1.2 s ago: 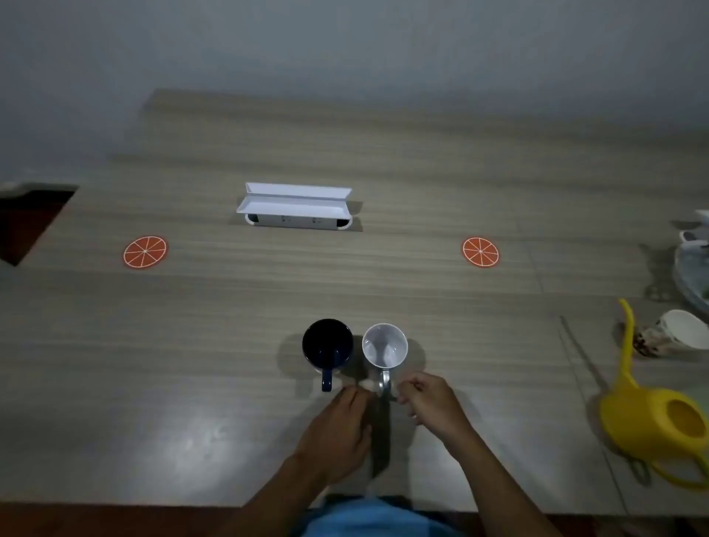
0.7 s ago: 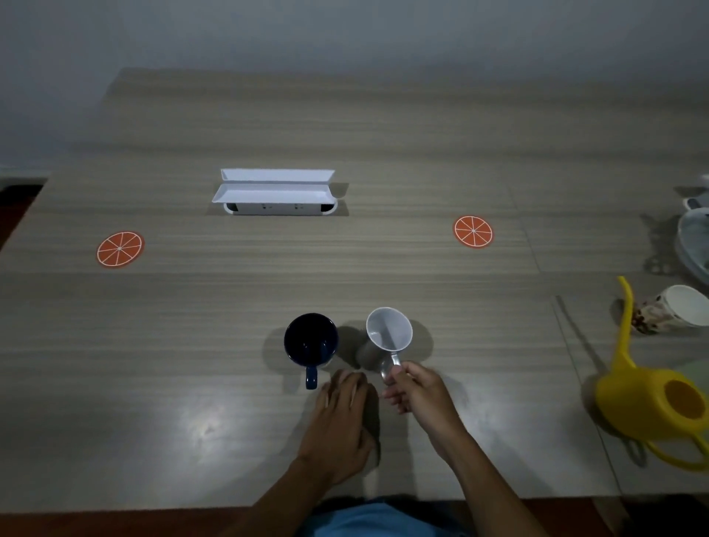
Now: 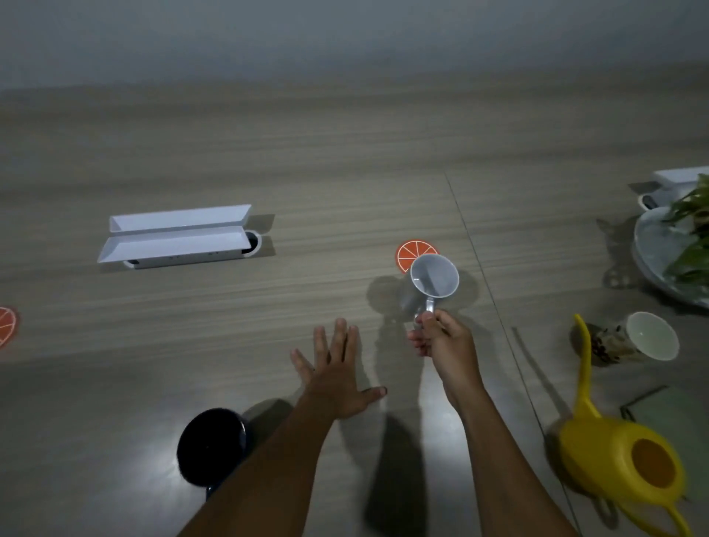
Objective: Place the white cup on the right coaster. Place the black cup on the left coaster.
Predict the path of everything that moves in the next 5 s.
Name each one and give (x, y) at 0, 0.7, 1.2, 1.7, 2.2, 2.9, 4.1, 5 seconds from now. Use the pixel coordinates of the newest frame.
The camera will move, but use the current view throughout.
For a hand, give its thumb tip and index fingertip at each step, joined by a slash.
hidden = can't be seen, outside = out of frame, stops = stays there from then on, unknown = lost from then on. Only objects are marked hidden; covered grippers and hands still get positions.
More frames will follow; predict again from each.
white cup: (431, 282) (430, 239) (426, 242) stops
black cup: (214, 447) (214, 447) (214, 447) (214, 447) (214, 447) (214, 447) (7, 443) outside
left hand: (387, 387)/(352, 324) (387, 387)/(350, 323) (387, 387)/(349, 324) (387, 387)/(350, 323) (377, 390)/(348, 336) (228, 527)/(220, 505) outside outside
right hand: (427, 316)/(415, 322) (430, 266)/(420, 272) (428, 269)/(418, 275) (430, 267)/(420, 273) (412, 354)/(407, 349) (315, 489)/(346, 427) (89, 513)/(119, 437) (77, 515)/(112, 436)

